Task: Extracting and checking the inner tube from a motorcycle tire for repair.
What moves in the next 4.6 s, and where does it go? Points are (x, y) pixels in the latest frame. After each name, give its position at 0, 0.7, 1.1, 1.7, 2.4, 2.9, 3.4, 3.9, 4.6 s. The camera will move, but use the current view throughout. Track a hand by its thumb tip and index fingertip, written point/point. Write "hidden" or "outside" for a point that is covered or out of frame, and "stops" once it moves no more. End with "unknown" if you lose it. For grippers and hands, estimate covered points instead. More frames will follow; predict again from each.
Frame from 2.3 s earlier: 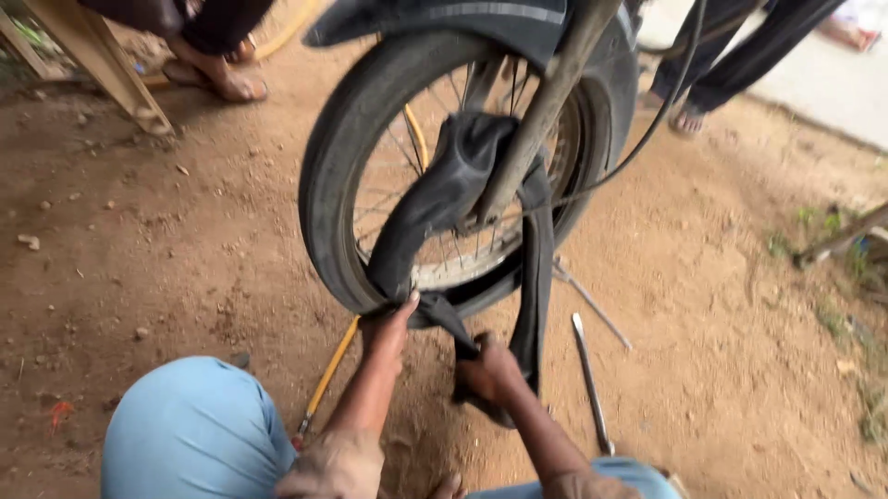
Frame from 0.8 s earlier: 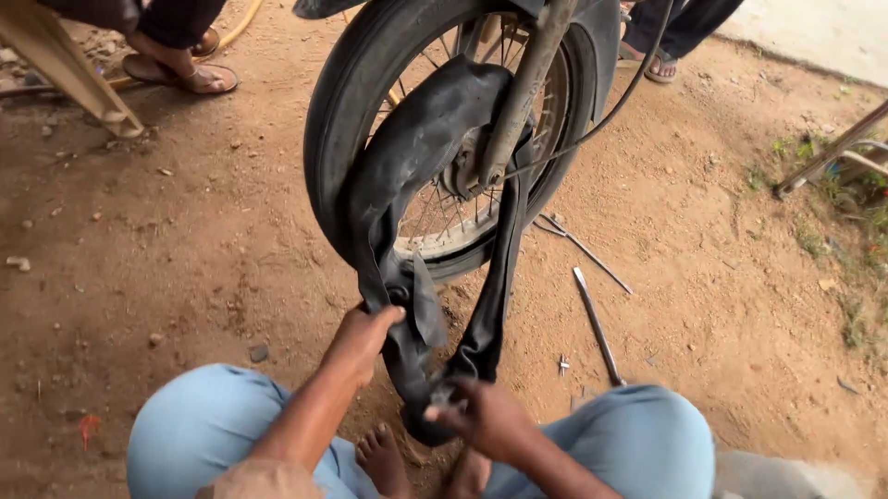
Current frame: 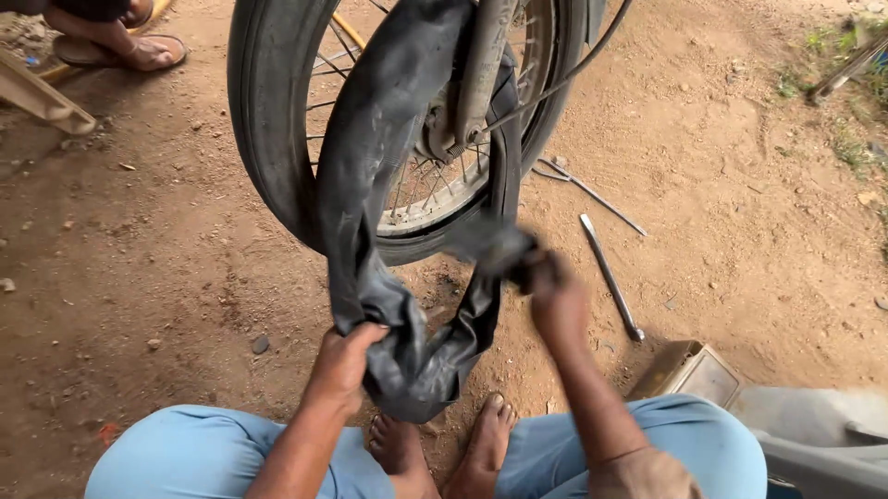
black rubber inner tube: (364, 229) (355, 234) (352, 251) (363, 258) (394, 273) (447, 220) (587, 144) (341, 233) (459, 242)
long black rubber liner strip: (423, 381) (432, 385) (422, 394) (458, 334) (419, 384) (388, 354) (273, 355) (289, 230) (376, 344)
small flat grey rubber patch: (486, 243) (640, 312) (645, 317) stops
left hand: (383, 327)/(389, 319) (388, 332)/(397, 316) (362, 325)/(385, 311) (367, 319)/(390, 333) (378, 328)/(396, 321) (351, 353)/(357, 357) (152, 284)/(134, 275) (296, 253)/(286, 217) (416, 71)/(373, 83)
right hand: (529, 266)/(523, 263) (625, 261)/(562, 252) (503, 306)/(471, 301) (363, 422)/(362, 373) (432, 329)/(438, 336) (522, 261)/(515, 268) (787, 147)/(760, 151) (345, 382)/(362, 363) (554, 290)/(568, 303)

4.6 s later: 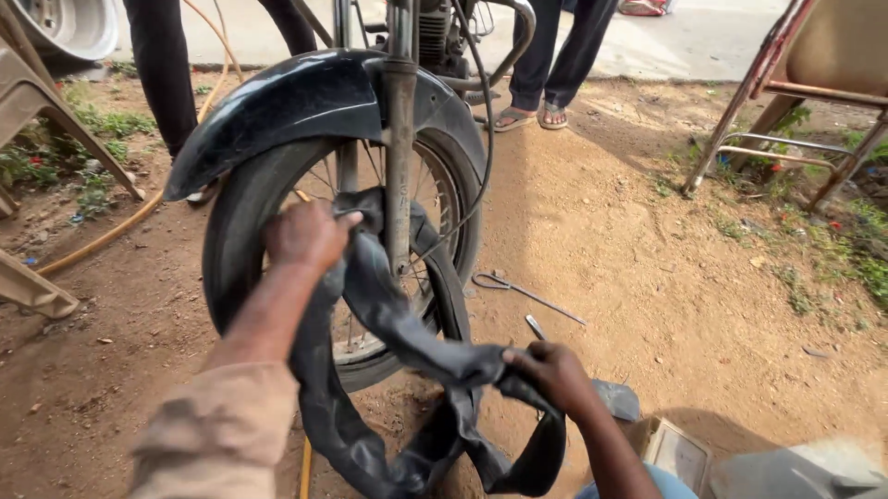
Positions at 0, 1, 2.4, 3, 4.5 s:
black rubber inner tube: (423, 347) (350, 322) (353, 336) (359, 271) (359, 271)
long black rubber liner strip: (354, 444) (438, 358) (458, 376) (462, 350) (534, 275)
left hand: (365, 225)/(337, 236) (355, 392)/(345, 399) (315, 394)/(313, 395) (461, 431)/(430, 392) (382, 388)/(354, 358)
right hand: (501, 371)/(518, 382) (367, 396)/(369, 352) (494, 335)/(494, 328) (483, 319)/(485, 314) (573, 207)/(575, 210)

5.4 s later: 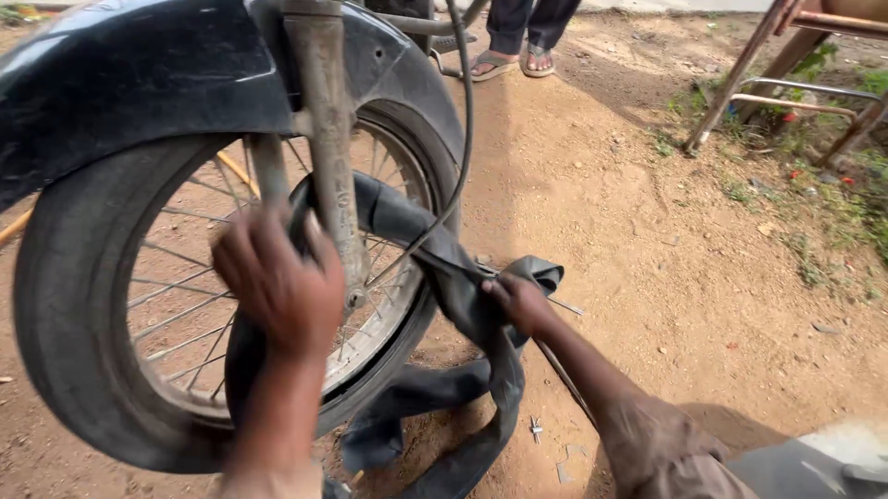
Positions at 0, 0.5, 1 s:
black rubber inner tube: (250, 353) (284, 341) (416, 362)
long black rubber liner strip: (479, 326) (520, 383) (632, 234)
left hand: (311, 217)/(283, 208) (461, 450)/(449, 445) outside/(342, 491)
right hand: (486, 284)/(494, 295) (503, 379)/(507, 351) (759, 97)/(765, 111)

